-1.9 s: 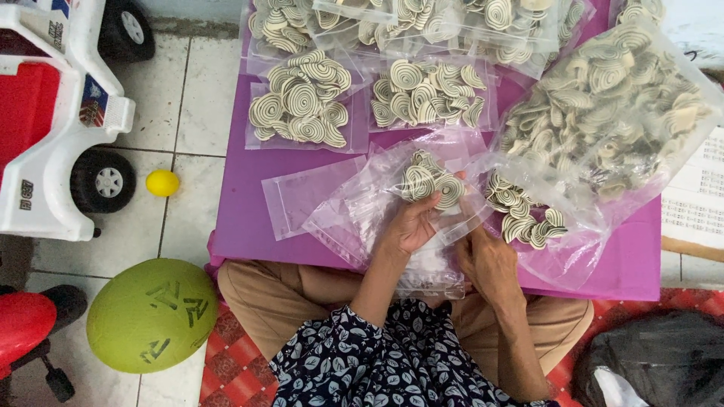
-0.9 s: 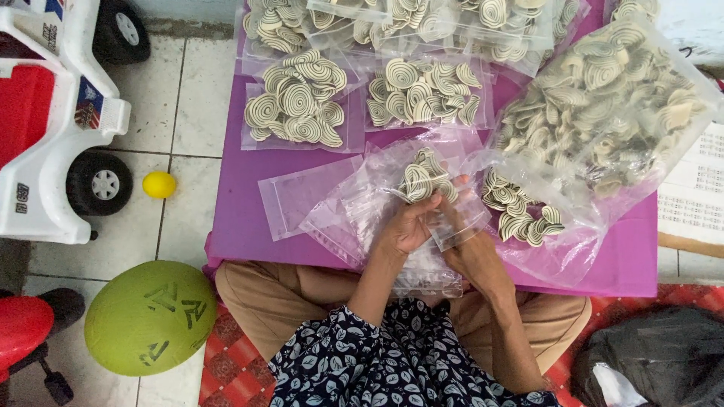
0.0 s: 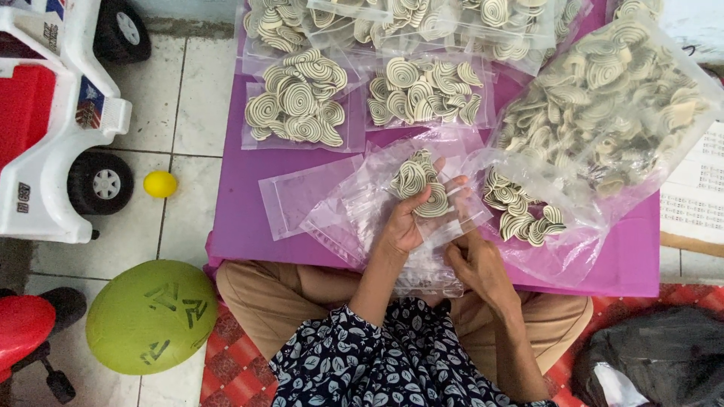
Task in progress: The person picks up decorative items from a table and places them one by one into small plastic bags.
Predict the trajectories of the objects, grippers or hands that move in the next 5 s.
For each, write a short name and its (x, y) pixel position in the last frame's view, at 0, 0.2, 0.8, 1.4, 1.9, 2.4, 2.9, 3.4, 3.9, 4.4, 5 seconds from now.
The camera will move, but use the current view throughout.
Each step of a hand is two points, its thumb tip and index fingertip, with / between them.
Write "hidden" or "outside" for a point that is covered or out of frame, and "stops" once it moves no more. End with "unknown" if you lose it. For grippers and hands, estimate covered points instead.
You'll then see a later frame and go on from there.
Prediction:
left hand: (430, 187)/(447, 168) (434, 195)/(445, 167) (415, 191)/(447, 172) (410, 173)/(437, 171) (420, 179)/(440, 173) (425, 184)/(438, 172) (432, 192)/(442, 178) (441, 199)/(451, 180) (437, 192)/(441, 171) stops
right hand: (449, 251)/(451, 247) (441, 251)/(446, 247) (416, 247)/(428, 244) (445, 241)/(437, 223) (446, 251)/(459, 200) (446, 250)/(444, 207) (448, 251)/(446, 204) (451, 249)/(448, 200) (451, 245)/(445, 200) (445, 248)/(444, 194) (475, 260)/(473, 230)

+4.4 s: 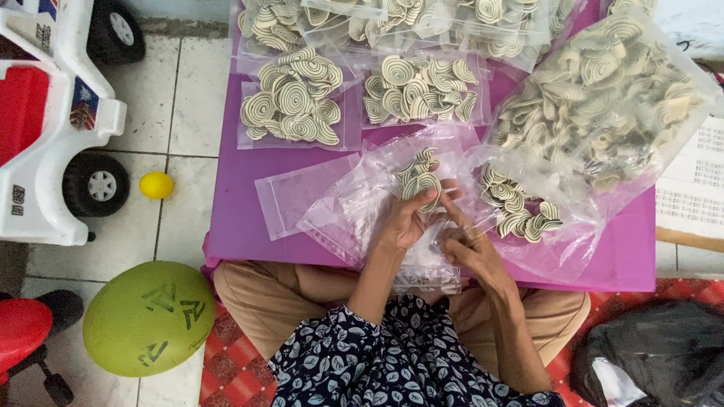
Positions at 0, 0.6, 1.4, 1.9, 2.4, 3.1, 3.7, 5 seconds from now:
left hand: (437, 190)/(439, 164) (433, 187)/(432, 166) (427, 178)/(425, 157) (427, 179)/(428, 162) (424, 180)/(425, 163) (420, 179)/(423, 161) (415, 176)/(419, 157) (425, 175)/(433, 162)
right hand: (443, 246)/(441, 193) (473, 257)/(471, 228) (519, 217)/(518, 200) (501, 212)/(508, 186) (507, 206)/(512, 188) (522, 215)/(520, 189) (531, 218)/(534, 209) (478, 215)/(497, 196)

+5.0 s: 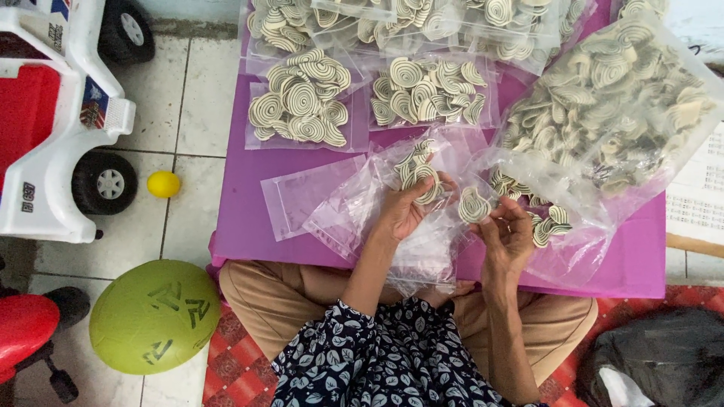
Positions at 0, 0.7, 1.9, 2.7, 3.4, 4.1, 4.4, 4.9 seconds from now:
curled spiral-striped chip: (473, 206) (463, 208) (453, 190) (453, 191) (453, 193) (453, 186) (451, 184) (448, 174)
right hand: (484, 217)/(504, 199) (481, 244)/(490, 234) (419, 262)/(451, 214) (467, 234)/(461, 221) (462, 232)/(460, 220) (446, 243)/(449, 212) (450, 229)/(458, 197) (433, 225)/(443, 188)

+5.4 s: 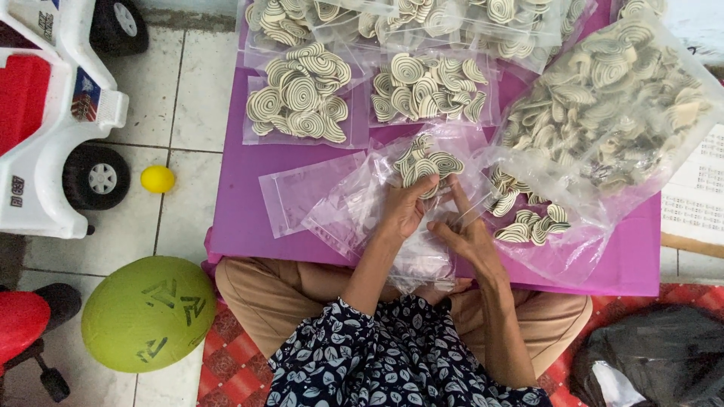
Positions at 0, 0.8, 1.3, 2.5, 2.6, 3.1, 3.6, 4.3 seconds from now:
curled spiral-striped chip: (446, 164) (440, 151) stops
right hand: (432, 228)/(451, 177) (431, 222)/(443, 160) (430, 222)/(442, 158) (431, 221)/(436, 180) (433, 222)/(433, 183) (513, 216)/(517, 200) (484, 217)/(484, 207) (461, 211)/(474, 183)

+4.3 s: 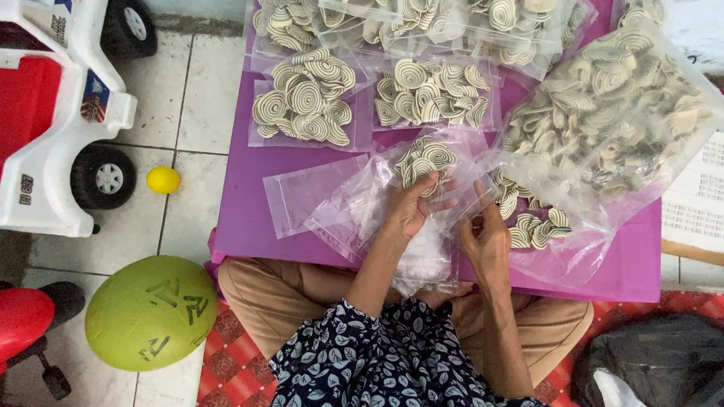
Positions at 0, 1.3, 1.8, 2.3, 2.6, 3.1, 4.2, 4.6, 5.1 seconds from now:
oval spiral-striped chip: hidden hidden (532, 222) (530, 219) (528, 217) (526, 214) (452, 215) (438, 209) (445, 209)
right hand: (465, 216)/(478, 188) (450, 211)/(440, 210) (483, 221)/(479, 208) (510, 211)/(513, 190) (527, 208)/(526, 195) (534, 224)/(550, 214) (466, 219)/(476, 218) (462, 229)/(454, 214) (413, 325)/(409, 312)

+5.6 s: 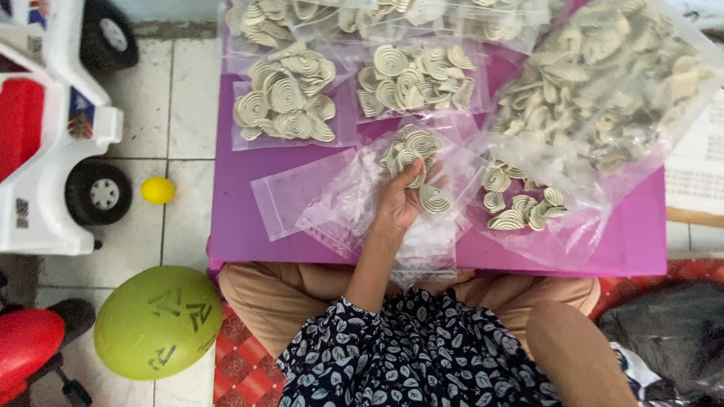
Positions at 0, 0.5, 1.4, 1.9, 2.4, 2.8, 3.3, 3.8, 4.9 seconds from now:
oval spiral-striped chip: (433, 199) (437, 199) (435, 199) (426, 197) (431, 194) (429, 184) (426, 186) stops

